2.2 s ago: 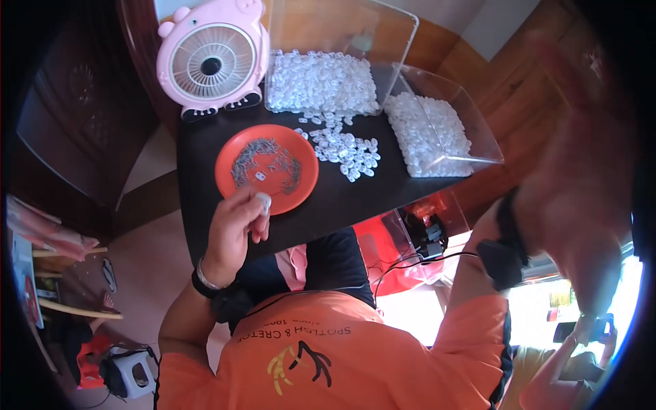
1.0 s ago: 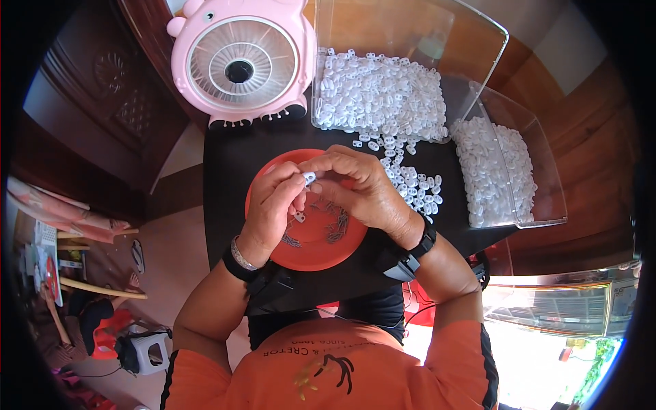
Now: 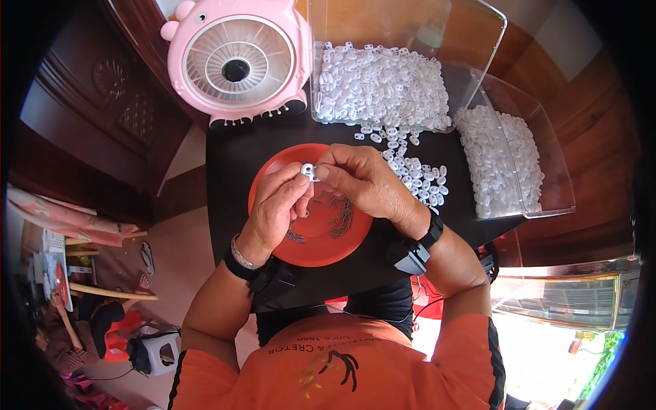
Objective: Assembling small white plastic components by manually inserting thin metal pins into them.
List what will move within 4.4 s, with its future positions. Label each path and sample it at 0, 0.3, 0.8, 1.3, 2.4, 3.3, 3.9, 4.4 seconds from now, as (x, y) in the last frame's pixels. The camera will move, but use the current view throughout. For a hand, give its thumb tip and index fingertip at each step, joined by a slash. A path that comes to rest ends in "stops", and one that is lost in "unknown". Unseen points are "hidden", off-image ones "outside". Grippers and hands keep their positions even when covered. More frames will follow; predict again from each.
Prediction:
small white plastic cord lock: (309, 171) (308, 174) (312, 181) (314, 188) (311, 192) (309, 189) (486, 90) hidden
left hand: (304, 174)/(311, 192) (297, 173)/(304, 192) (298, 179)/(316, 183) (297, 181)/(306, 198) (301, 187)/(295, 212) (299, 181)/(296, 204) (282, 169)/(286, 192) (274, 153)/(279, 174)
right hand: (318, 172)/(318, 180) (314, 185)/(315, 181) (310, 202)/(308, 173) (308, 206)/(318, 186) (307, 208)/(313, 188) (306, 214)/(306, 177) (467, 104)/(485, 85) (330, 201)/(320, 188)

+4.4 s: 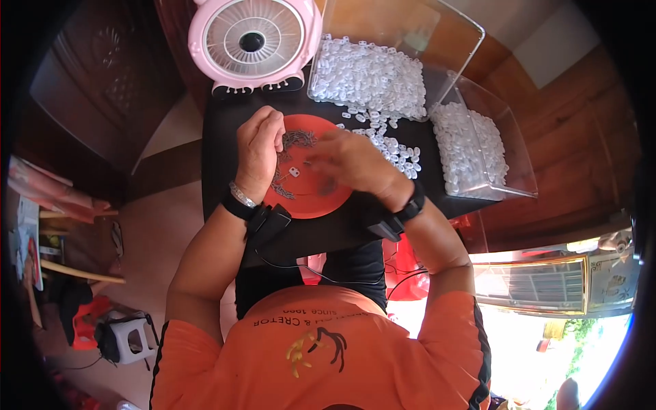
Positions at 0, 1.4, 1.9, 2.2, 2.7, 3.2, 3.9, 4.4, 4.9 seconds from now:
white plastic two-hole insert: (294, 171) (304, 140) (296, 129) (292, 123) (290, 124) (295, 130) stops
left hand: (279, 112)/(280, 132) (301, 136)/(304, 145) (295, 130)/(297, 139) stops
right hand: (320, 163)/(312, 151) (310, 139)/(310, 133) (313, 148)/(307, 135) (312, 164)/(310, 159) (312, 149)/(308, 144) (312, 141)/(311, 135) (312, 175)/(311, 168) (308, 161)/(307, 154) (314, 138)/(307, 131)

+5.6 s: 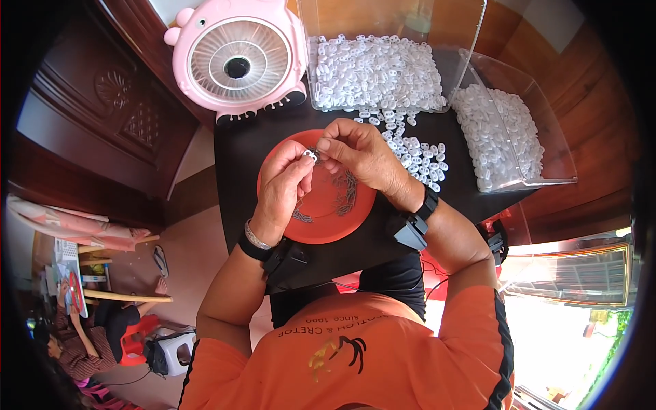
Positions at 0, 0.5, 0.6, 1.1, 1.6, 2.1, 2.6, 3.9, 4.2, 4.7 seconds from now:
right hand: (320, 145)/(321, 151) (319, 142)/(321, 149) (317, 145)/(320, 153) (316, 152)/(321, 158) (315, 153)/(319, 153) (323, 133)/(328, 134) (378, 121)/(378, 120) (325, 143)/(319, 136) stops

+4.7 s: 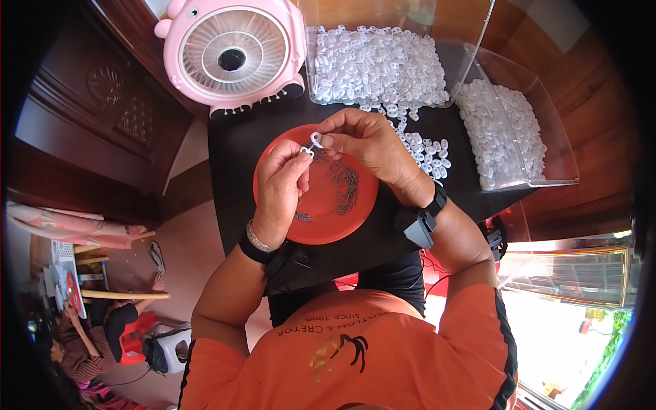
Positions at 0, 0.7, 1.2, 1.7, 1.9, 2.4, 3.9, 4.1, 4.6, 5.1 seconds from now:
white plastic two-hole insert: (306, 152) (308, 153) (306, 153) (306, 157) (306, 158) (310, 160) stops
white plastic oval shell: (317, 139) (311, 146) (312, 151) (312, 156) (311, 157) (314, 160) stops
right hand: (325, 139)/(320, 134) (319, 153)/(314, 143) (315, 168)/(308, 142) (309, 174)/(307, 145) (312, 172)/(308, 147) (312, 173)/(308, 150) (311, 177)/(314, 155) (312, 180)/(314, 156) (314, 177)/(317, 159) (311, 176)/(313, 155)

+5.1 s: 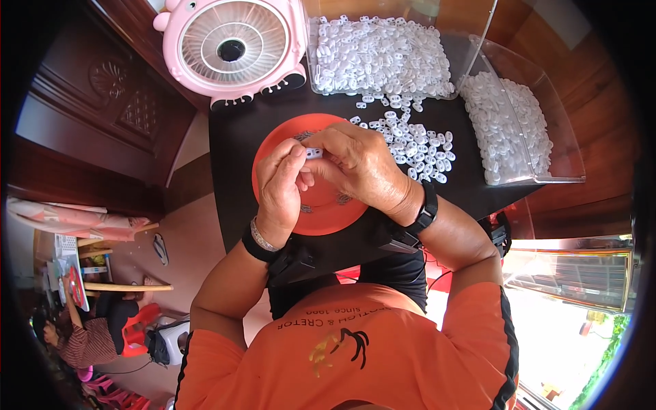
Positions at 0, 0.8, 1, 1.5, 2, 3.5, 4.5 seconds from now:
white plastic two-hole insert: (311, 153) (440, 198) (472, 212) hidden hidden (337, 203) (300, 249)
white plastic oval shell: (316, 153) (444, 198) (475, 212) hidden hidden (339, 203) (302, 248)
left hand: (298, 144)/(310, 161) (273, 128)/(295, 133) (246, 121)/(271, 116) (191, 215)/(214, 208) (212, 236)/(230, 232) (281, 240)/(304, 247) (292, 239)/(300, 247)
right hand: (311, 168)/(312, 146) (358, 154)/(360, 128) (467, 219)/(469, 201) (509, 240)/(510, 231) (505, 246)/(507, 245) (345, 203)/(342, 201) (315, 261)/(308, 248)

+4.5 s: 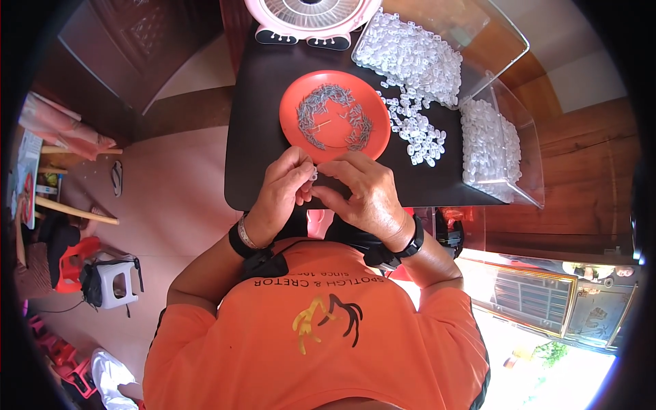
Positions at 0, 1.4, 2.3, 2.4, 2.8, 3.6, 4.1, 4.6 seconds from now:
white plastic two-hole insert: (313, 174) (304, 166) (312, 172) (311, 173) (313, 170) (315, 167) (301, 166) (290, 181)
left hand: (308, 163)/(309, 175) (300, 164)/(302, 176) (310, 173)/(306, 183) (311, 173)/(306, 183) (315, 174)/(308, 187) (316, 165)/(315, 171) (299, 164)/(308, 164) (288, 180)/(299, 177)
right hand: (323, 189)/(326, 172) (347, 114)/(346, 112) (321, 161)/(322, 170) (321, 161)/(322, 171) (319, 169)/(321, 173) (429, 120)/(425, 115) (421, 122)/(417, 117) (422, 121)/(415, 118)

